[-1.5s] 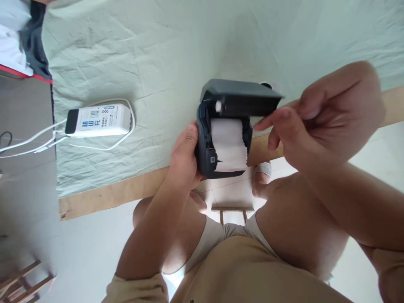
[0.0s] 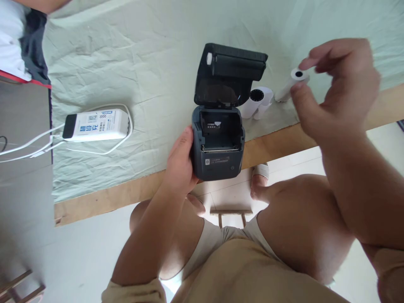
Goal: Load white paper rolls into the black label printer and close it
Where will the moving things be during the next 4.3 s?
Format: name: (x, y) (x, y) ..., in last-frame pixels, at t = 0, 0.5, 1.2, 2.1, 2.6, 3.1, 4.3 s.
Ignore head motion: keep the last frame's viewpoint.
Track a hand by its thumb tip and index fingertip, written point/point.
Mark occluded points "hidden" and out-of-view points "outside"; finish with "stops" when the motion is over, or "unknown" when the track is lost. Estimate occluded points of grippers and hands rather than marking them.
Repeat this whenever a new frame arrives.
white paper roll: (255, 102) (260, 97) (228, 132) (216, 139) (221, 146) (224, 161) (221, 160)
left hand: (189, 120)/(207, 127) (188, 119)/(207, 128) (205, 128)/(211, 127) (222, 146)/(206, 124) (223, 153)/(205, 124) (214, 133)/(208, 124) (189, 119)/(203, 130)
right hand: (287, 89)/(289, 64) (251, 109)/(260, 78) (229, 133)/(226, 133) (221, 173)/(222, 168) (256, 121)/(254, 70) (228, 138)/(220, 108) (227, 151)/(225, 108)

